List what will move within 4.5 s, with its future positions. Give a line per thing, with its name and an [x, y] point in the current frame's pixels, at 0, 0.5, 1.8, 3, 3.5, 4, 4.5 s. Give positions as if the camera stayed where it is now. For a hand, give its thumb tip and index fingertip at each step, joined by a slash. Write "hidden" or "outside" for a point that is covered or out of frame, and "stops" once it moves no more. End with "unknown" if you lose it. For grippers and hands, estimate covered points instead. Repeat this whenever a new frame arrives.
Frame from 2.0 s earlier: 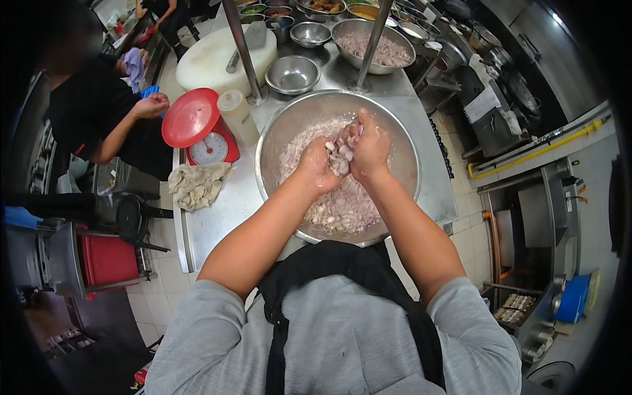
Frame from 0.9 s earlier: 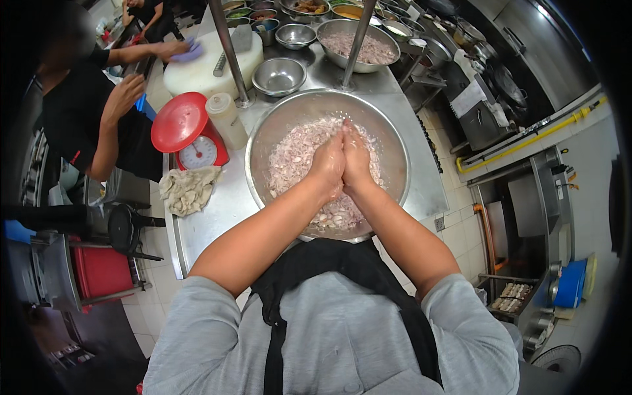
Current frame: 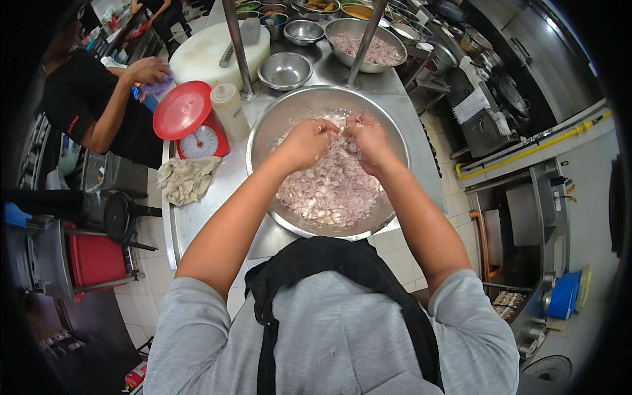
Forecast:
left hand: [330, 139]/[333, 135] [326, 157]/[328, 147] [300, 128]/[300, 131] [295, 159]/[298, 148] [318, 146]/[316, 127] [323, 191]/[316, 164] [302, 155]/[304, 142]
right hand: [346, 118]/[344, 123] [337, 161]/[332, 147] [343, 129]/[345, 141] [344, 135]/[345, 136] [339, 134]/[337, 130] [334, 186]/[326, 165] [340, 156]/[347, 153]

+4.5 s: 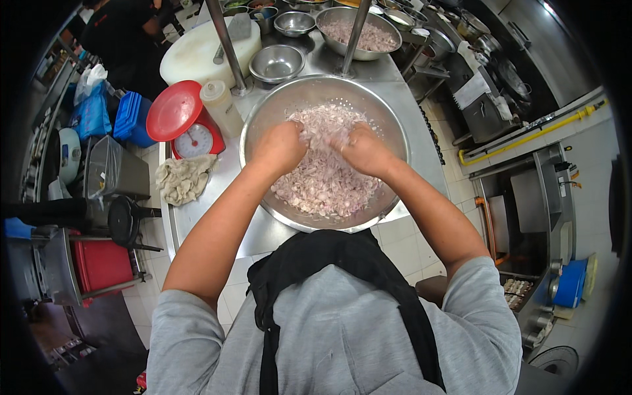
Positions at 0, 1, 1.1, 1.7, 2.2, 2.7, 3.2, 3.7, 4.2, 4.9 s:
left hand: [296, 147]/[297, 134] [290, 159]/[299, 146] [287, 159]/[295, 145] [304, 178]/[309, 165] [321, 166]/[303, 132] [302, 142]/[296, 133] [318, 122]/[329, 139] [310, 117]/[300, 123] [321, 138]/[328, 149] [298, 131]/[303, 144]
right hand: [335, 146]/[343, 143] [321, 188]/[321, 185] [322, 185]/[319, 180] [328, 172]/[326, 167] [317, 151]/[315, 136] [338, 108]/[346, 114] [325, 132]/[317, 148] [340, 97]/[341, 100] [321, 140]/[314, 151] [352, 139]/[357, 153]

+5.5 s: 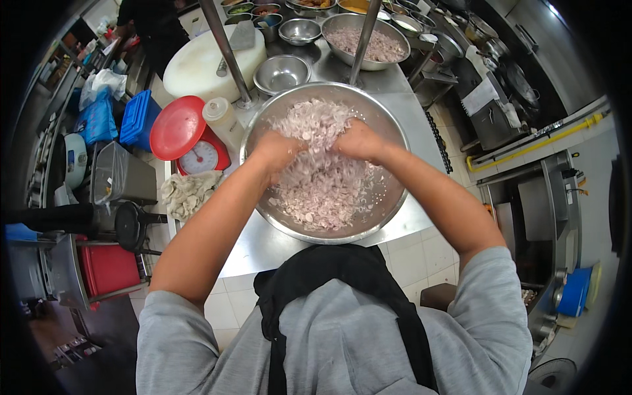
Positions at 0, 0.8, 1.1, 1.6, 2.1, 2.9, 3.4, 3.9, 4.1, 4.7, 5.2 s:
heap of sliced shallots: [319, 163] [324, 172] [326, 168] [326, 180] [323, 171] [326, 185] [327, 173] [323, 177] [324, 176] [326, 173] [316, 163]
left hand: [305, 146]/[301, 148] [301, 150]/[325, 154] [316, 154]/[309, 143] [304, 139]/[293, 130] [301, 117]/[299, 130] [321, 137]/[318, 153] [310, 123]/[306, 135] [316, 143]/[320, 157] [326, 137]/[324, 143] [300, 153]/[310, 165] [299, 137]/[294, 143]
right hand: [329, 133]/[332, 127] [320, 159]/[312, 166] [341, 135]/[331, 127] [312, 129]/[309, 114] [316, 137]/[314, 125] [321, 150]/[325, 157] [334, 121]/[343, 125] [323, 147]/[316, 164] [333, 147]/[327, 148] [350, 164]/[355, 169] [322, 145]/[318, 134]

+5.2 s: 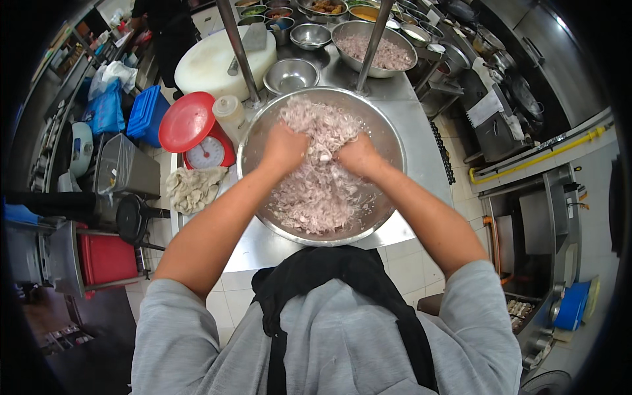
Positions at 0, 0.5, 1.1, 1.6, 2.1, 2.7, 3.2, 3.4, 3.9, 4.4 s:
heap of sliced shallots: [319, 163] [319, 166] [312, 183] [318, 181] [317, 186] [327, 194] [320, 167] [325, 178] stops
left hand: [304, 138]/[299, 143] [307, 172]/[297, 163] [285, 178]/[301, 172] [296, 171]/[295, 171] [291, 175]/[285, 171] [296, 157]/[303, 161] [295, 124]/[287, 128] [288, 151]/[278, 155] [307, 152]/[312, 155] [305, 151]/[299, 159]
right hand: [326, 146]/[323, 136] [345, 150]/[346, 143] [314, 155]/[316, 171] [331, 147]/[324, 138] [329, 154]/[314, 146] [307, 158]/[305, 165] [320, 118]/[316, 118] [330, 133]/[336, 135] [322, 150]/[312, 162] [329, 127]/[326, 131]

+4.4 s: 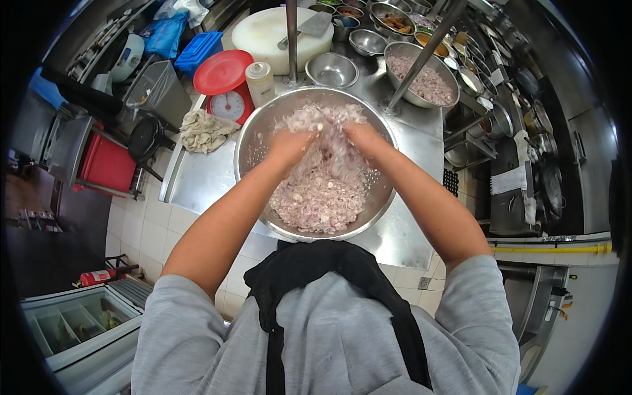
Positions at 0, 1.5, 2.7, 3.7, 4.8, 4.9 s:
heap of sliced shallots: [320, 170] [311, 161] [312, 169] [317, 167] [301, 171] [301, 171]
left hand: [308, 137]/[302, 144] [288, 162]/[292, 169] [282, 150]/[309, 155] [302, 151]/[294, 151] [294, 156]/[299, 145] [293, 152]/[298, 141]
right hand: [339, 126]/[338, 129] [298, 185]/[309, 173] [309, 146]/[301, 163] [342, 157]/[342, 158] [335, 148]/[330, 135] [339, 141]/[335, 131]

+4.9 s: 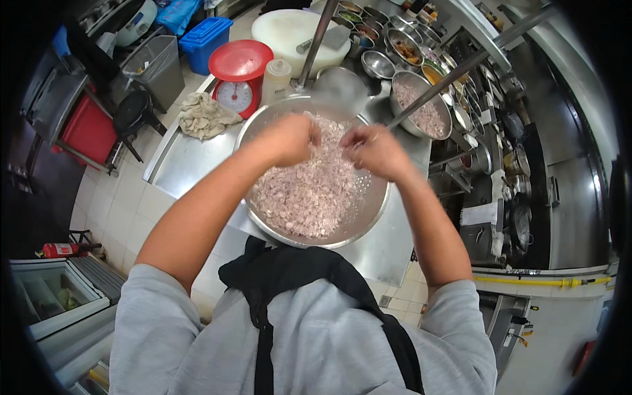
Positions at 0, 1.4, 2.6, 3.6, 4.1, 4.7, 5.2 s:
large steel colander: [312, 173] [303, 172] stops
steel bowl of sliced shallots: [421, 106] [436, 143] [391, 224] [385, 223] stops
heap of sliced shallots: [419, 110] [419, 110] [395, 228] stops
left hand: [306, 157]/[312, 147] [308, 228]/[308, 189] [291, 179]/[297, 160] [375, 210]/[369, 208] [394, 202]/[376, 205] [380, 214]/[370, 206] [370, 211]/[373, 197]
right hand: [350, 156]/[348, 146] [423, 170]/[419, 168] [378, 243]/[388, 211] [390, 221]/[379, 218] [402, 208]/[397, 202] [391, 229]/[390, 214] [402, 219]/[394, 208]

